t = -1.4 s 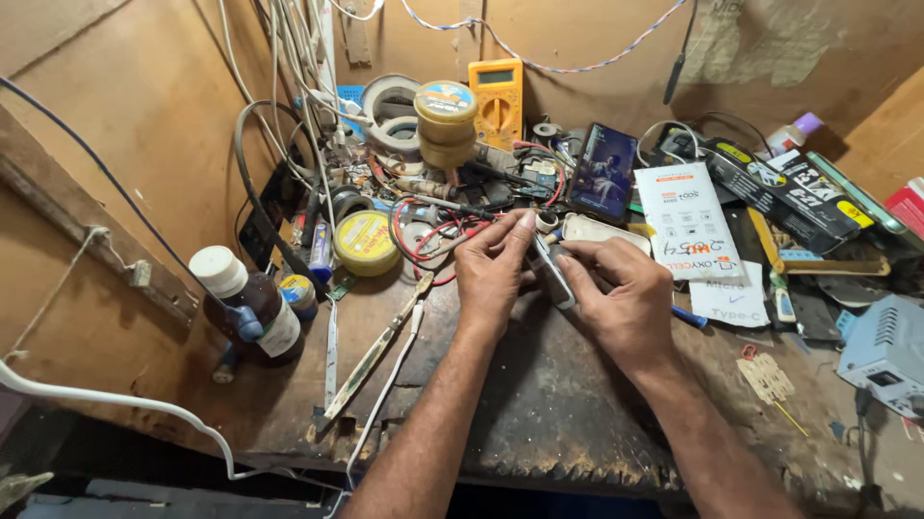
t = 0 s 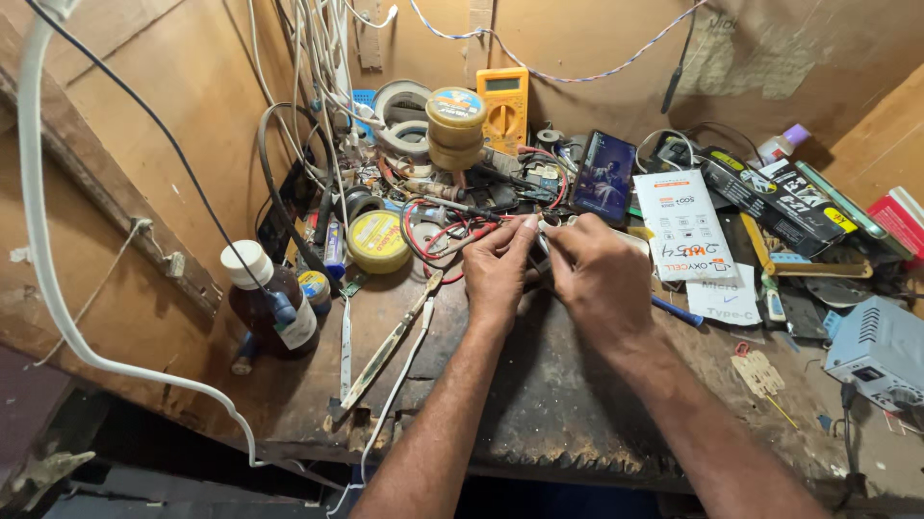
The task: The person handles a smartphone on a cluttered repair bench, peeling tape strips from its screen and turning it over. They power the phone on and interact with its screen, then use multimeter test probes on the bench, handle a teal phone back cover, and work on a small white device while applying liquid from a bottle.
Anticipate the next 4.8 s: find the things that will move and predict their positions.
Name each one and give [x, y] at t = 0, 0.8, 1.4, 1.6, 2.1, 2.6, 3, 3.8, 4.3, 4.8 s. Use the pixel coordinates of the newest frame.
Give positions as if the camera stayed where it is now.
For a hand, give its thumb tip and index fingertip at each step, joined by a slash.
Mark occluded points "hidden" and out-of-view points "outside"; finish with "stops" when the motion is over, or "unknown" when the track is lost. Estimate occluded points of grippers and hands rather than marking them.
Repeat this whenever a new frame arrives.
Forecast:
small white phone: [541, 248] [547, 251] [549, 242] [536, 247] [513, 257] [507, 254] [509, 262] [517, 266] [506, 266] [514, 271]
flat metal pry tool with blue band: hidden hidden [591, 264] [579, 282] [585, 296] [560, 298] [555, 299] [573, 289] [553, 307] [554, 293]
left hand: [532, 221]/[535, 214] [506, 216]/[521, 208] [539, 224]/[527, 214] [542, 225]/[527, 221] [500, 215]/[503, 215] [494, 212]/[508, 215] [508, 219]/[518, 223] [504, 217]/[507, 225] [472, 209]/[502, 225] [487, 217]/[516, 231]
right hand: [549, 244]/[550, 232] [591, 242]/[588, 253] [563, 274]/[587, 232] [547, 285]/[568, 235] [552, 274]/[558, 244] [529, 274]/[524, 234] [524, 284]/[524, 231] [542, 273]/[531, 252] [523, 305]/[518, 271] [522, 288]/[522, 272]

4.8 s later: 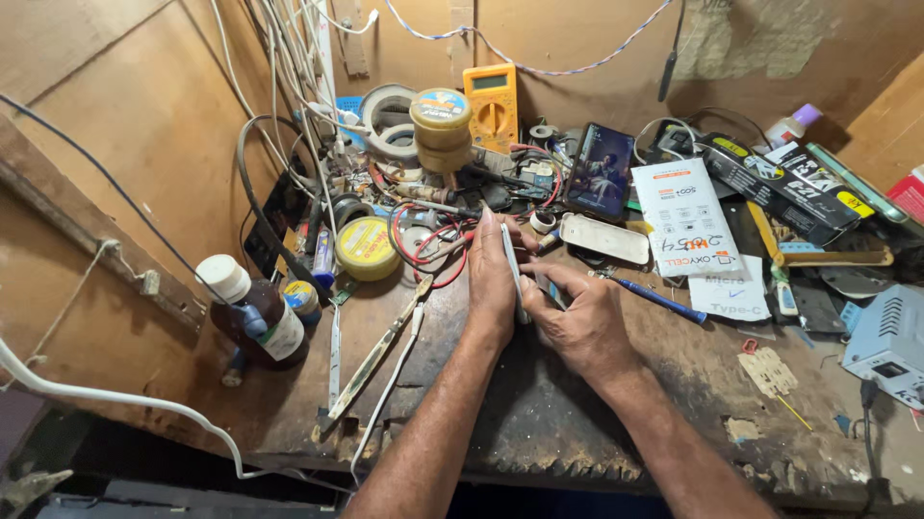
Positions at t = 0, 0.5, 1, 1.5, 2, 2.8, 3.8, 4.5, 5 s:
small white phone: [514, 271] [533, 276] [509, 259] [526, 231] [535, 244] [512, 242] [517, 242] [508, 241] [507, 237]
flat metal pry tool with blue band: [554, 293] [564, 273] [574, 271] [584, 269] [588, 271] [543, 220] [244, 195] [166, 241] [343, 222]
white ring-shaped cap: [543, 221] [543, 221] [543, 221] [543, 221] [543, 221] hidden [173, 210] [118, 244] [130, 256]
thin dark cable with blue plug: [133, 205] [133, 205] [133, 205] [133, 205] [133, 205] [133, 205] [133, 205] [71, 239] [103, 201]
left hand: [485, 217]/[516, 231] [502, 217]/[529, 233] [491, 210]/[495, 208] [535, 231]/[535, 214] [540, 247]/[533, 213] [518, 236]/[510, 225] [522, 237]/[507, 221] [513, 235]/[505, 223] [516, 233]/[504, 232]
right hand: [521, 289]/[522, 273] [536, 255]/[535, 263] [554, 259]/[538, 272] [555, 263]/[543, 249] [561, 257]/[552, 260] [541, 234]/[547, 229] [176, 231]/[199, 204] [109, 268]/[156, 229] [286, 217]/[296, 193]

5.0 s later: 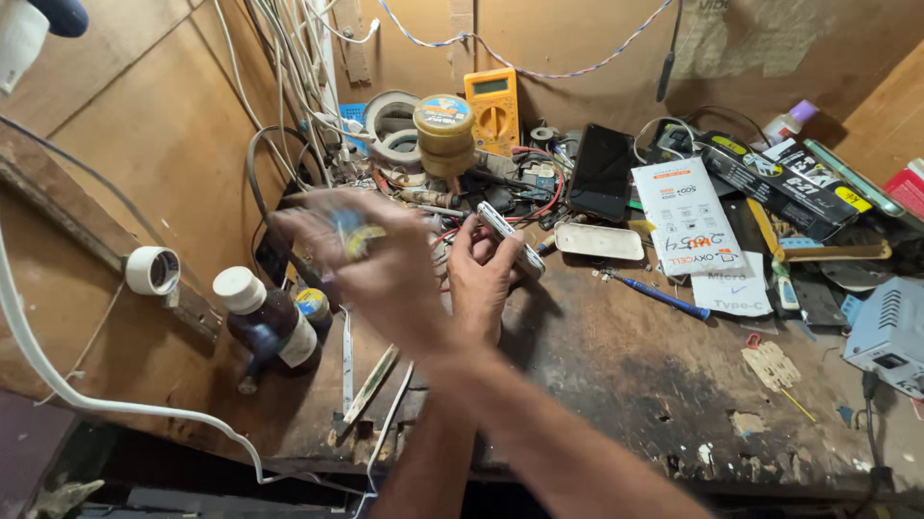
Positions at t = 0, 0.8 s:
small white phone: [510, 238] [542, 247]
flat metal pry tool with blue band: [351, 229] [595, 281]
left hand: [519, 234]/[507, 233] [546, 256]/[535, 214]
right hand: [296, 226]/[304, 202] [556, 289]/[559, 257]

